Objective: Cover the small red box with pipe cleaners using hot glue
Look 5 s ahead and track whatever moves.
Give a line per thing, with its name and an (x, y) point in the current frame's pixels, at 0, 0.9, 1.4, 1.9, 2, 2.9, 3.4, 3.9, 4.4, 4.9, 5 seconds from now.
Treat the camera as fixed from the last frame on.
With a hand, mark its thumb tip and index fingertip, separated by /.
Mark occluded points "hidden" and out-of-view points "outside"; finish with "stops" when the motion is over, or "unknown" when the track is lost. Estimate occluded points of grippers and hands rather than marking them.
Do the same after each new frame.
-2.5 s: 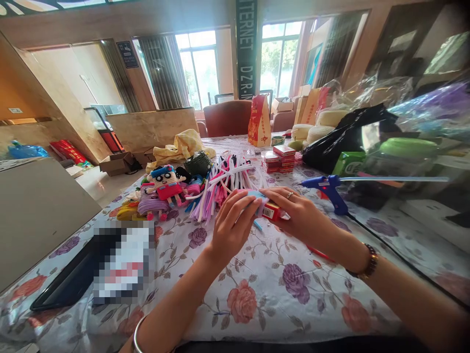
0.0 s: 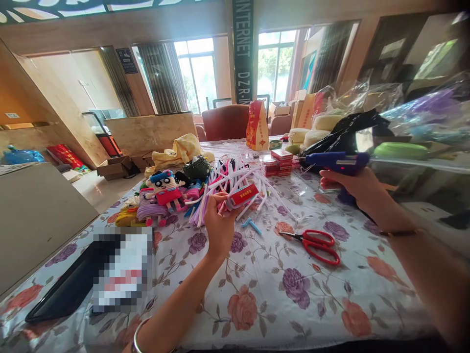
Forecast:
small red box wrapped in pipe cleaners: (242, 197) (267, 212) (273, 222) (273, 222) (273, 223) (273, 223) (272, 221) (271, 218) (269, 215) stops
blue hot glue gun: (339, 164) (324, 186) (317, 196) (313, 198) (313, 199) (313, 197) (317, 195) (320, 192) (322, 189) (325, 186) (325, 186)
left hand: (245, 203)/(229, 201) (260, 215)/(249, 212) (268, 226)/(257, 219) (268, 225)/(258, 218) (269, 226)/(258, 218) (269, 226)/(258, 218) (267, 224)/(256, 217) (266, 221)/(254, 216) (262, 219)/(252, 213) (260, 215)/(251, 212) (260, 215)/(251, 212)
right hand: (320, 171)/(325, 175) (306, 201)/(326, 198) (309, 206)/(324, 202) (309, 208)/(323, 205) (308, 208)/(321, 206) (309, 207)/(326, 205) (311, 205)/(330, 201) (315, 202)/(336, 201) (313, 201)/(332, 197) (316, 200)/(333, 194) (316, 200)/(334, 194)

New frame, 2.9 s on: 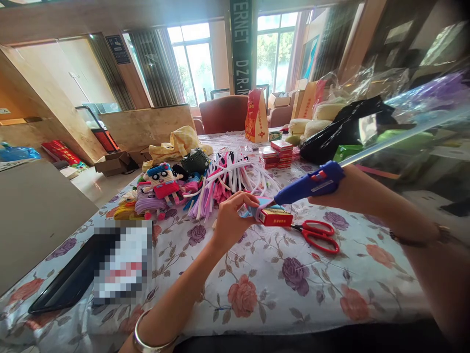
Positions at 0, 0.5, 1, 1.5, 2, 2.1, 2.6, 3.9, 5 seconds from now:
small red box wrapped in pipe cleaners: (272, 214) (271, 212) (269, 209) (268, 206) (267, 204) (267, 204) (266, 204) (252, 193) (255, 194)
blue hot glue gun: (314, 184) (317, 183) (320, 180) (322, 177) (325, 174) (325, 174) (323, 174) (336, 166) (326, 179)
left hand: (268, 217)/(257, 210) (266, 215)/(255, 208) (265, 212)/(252, 207) (261, 211)/(251, 205) (259, 207)/(250, 204) (259, 207)/(249, 204) (258, 206)/(248, 204) (244, 201)/(236, 196) (244, 201)/(240, 200)
right hand: (309, 197)/(327, 195) (311, 195)/(330, 191) (315, 192)/(337, 190) (313, 192)/(332, 187) (316, 190)/(334, 184) (315, 190)/(335, 183) (315, 190)/(330, 184) (324, 179)/(340, 185) (316, 192)/(337, 195)

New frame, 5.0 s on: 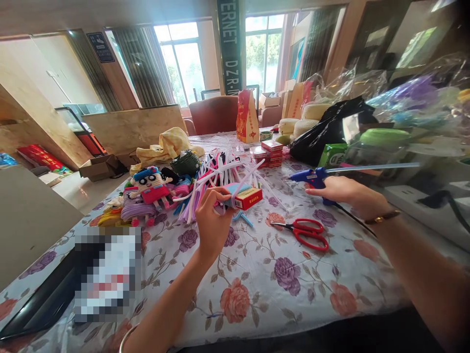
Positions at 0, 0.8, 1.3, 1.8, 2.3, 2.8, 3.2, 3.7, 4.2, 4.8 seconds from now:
left hand: (234, 205)/(229, 203) (244, 211)/(247, 219) (249, 222)/(254, 227) (239, 215)/(245, 219) (235, 198)/(216, 194) (238, 198)/(220, 193) (238, 200)/(221, 194) (240, 208)/(231, 205) (245, 223)/(248, 229) (242, 212)/(250, 193)
right hand: (305, 191)/(325, 194) (273, 188)/(261, 182) (275, 187)/(268, 190) (270, 189)/(262, 195) (263, 195)/(260, 203) (259, 196)/(260, 211) (254, 200)/(266, 217) (249, 209)/(254, 215) (248, 202)/(249, 211) (246, 203)/(241, 210)

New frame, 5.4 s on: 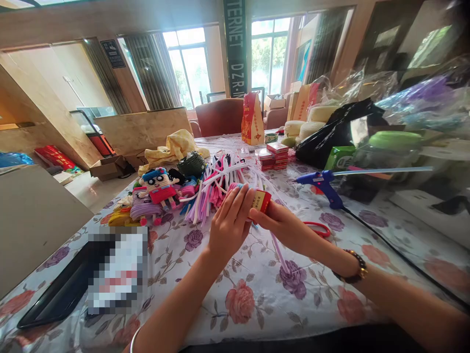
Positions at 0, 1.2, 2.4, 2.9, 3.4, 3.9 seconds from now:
small red box wrapped in pipe cleaners: (254, 200) (250, 220) (251, 225) (249, 226) (250, 225) (242, 212)
left hand: (251, 213)/(255, 190) (247, 216)/(250, 201) (268, 240)/(255, 209) (256, 219)/(251, 206) (255, 218)/(254, 207) (243, 214)/(239, 200)
right hand: (247, 210)/(252, 217) (241, 241)/(255, 241) (247, 252)/(242, 228) (257, 223)/(249, 213) (256, 219)/(254, 213) (255, 214)/(250, 213)

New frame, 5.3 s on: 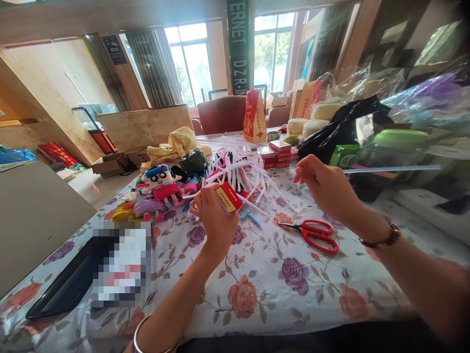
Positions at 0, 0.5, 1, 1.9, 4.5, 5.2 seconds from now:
small red box wrapped in pipe cleaners: (226, 198) (198, 196) (220, 197) (249, 215) (220, 192) (229, 198)
blue hot glue gun: (325, 181) (325, 181) (325, 181) (325, 181) (327, 174) (345, 149)
left hand: (228, 206)/(220, 189) (213, 199)/(193, 189) (231, 204)/(220, 187) (256, 213)/(249, 195) (237, 194)/(214, 177) (243, 198)/(223, 181)
right hand: (297, 171)/(296, 177) (298, 183)/(314, 195) (293, 192)/(274, 181) (261, 211)/(242, 205) (315, 180)/(319, 185) (323, 153)/(327, 158)

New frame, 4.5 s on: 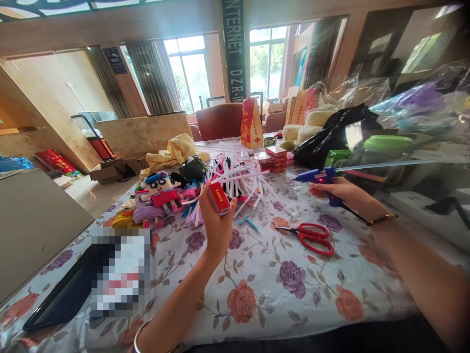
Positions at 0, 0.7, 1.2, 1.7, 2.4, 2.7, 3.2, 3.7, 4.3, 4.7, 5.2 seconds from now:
small red box wrapped in pipe cleaners: (218, 198) (227, 203) (238, 212) (244, 217) stops
blue hot glue gun: (321, 178) (335, 156) (303, 178) (299, 183) (299, 184) (298, 185) (298, 186) (299, 186) (300, 184) stops
left hand: (235, 199)/(212, 184) (240, 203)/(221, 187) (248, 207)/(235, 190) (249, 211)/(239, 193) (251, 212)/(241, 194) (251, 212)/(241, 195) (253, 213)/(243, 196) (253, 213)/(243, 196) (250, 212)/(241, 194) stops
right hand: (310, 185)/(313, 189) (315, 159)/(319, 164) (284, 190)/(288, 192) (277, 201)/(286, 200) (276, 204)/(293, 202) (277, 205)/(292, 204) (276, 205)/(291, 203) (276, 205)/(293, 202) (278, 204)/(293, 200) stops

